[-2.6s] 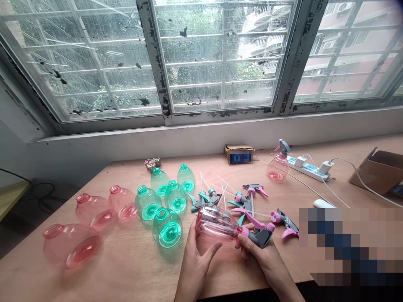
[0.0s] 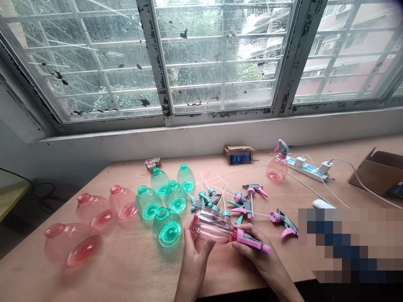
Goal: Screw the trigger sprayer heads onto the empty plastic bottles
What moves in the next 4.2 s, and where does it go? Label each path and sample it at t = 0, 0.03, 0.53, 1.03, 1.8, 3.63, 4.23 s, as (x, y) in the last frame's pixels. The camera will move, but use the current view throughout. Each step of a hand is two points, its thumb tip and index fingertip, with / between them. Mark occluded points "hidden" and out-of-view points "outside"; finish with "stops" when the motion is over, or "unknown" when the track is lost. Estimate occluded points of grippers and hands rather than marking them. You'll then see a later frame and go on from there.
pink translucent bottle: (212, 227) (212, 227) (214, 225) (209, 231) (209, 233) (290, 183) (292, 182)
pink and grey trigger sprayer head: (252, 241) (252, 242) (254, 237) (249, 244) (251, 242) (297, 160) (299, 159)
left hand: (212, 234)/(197, 215) (209, 232)/(197, 216) (203, 229)/(197, 213) (196, 225)/(194, 213) (195, 226)/(194, 213) (222, 243)/(225, 235) (173, 240)/(153, 233)
right hand: (233, 241)/(233, 234) (233, 242)/(232, 234) (235, 238)/(233, 235) (231, 248)/(227, 234) (234, 239)/(236, 253) (298, 175)/(314, 173) (226, 238)/(226, 217)

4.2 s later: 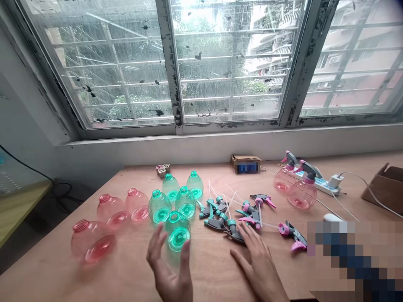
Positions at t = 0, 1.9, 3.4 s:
green translucent bottle: (177, 232) hidden (205, 229)
teal and grey trigger sprayer head: (235, 233) (264, 249) (259, 243)
right hand: (236, 244)/(236, 224) (270, 240)/(264, 241) (257, 236)/(251, 232)

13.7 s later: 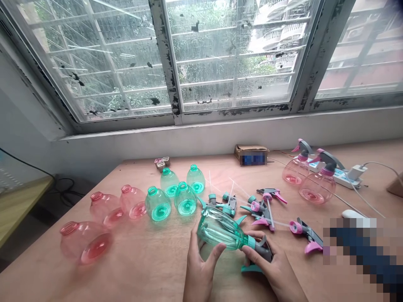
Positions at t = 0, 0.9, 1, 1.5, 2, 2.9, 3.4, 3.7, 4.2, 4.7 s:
left hand: (220, 239)/(203, 217) (214, 236)/(198, 215) (216, 237)/(199, 215) (218, 239)/(199, 220) (220, 242)/(198, 220) (226, 245)/(205, 219) (217, 238)/(202, 222) (222, 243)/(203, 224) stops

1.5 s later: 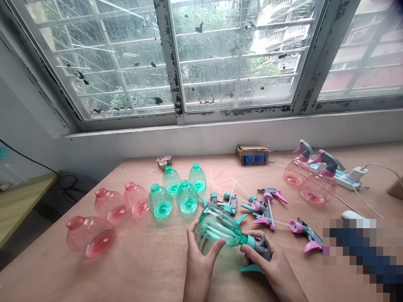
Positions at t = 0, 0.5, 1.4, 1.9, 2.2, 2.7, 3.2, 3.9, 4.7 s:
left hand: (220, 235)/(201, 217) (222, 237)/(199, 217) (227, 241)/(206, 216) (218, 234)/(203, 218) (223, 239)/(204, 221) (223, 237)/(205, 214) (224, 237)/(205, 216) (227, 241)/(206, 214) (230, 243)/(205, 214)

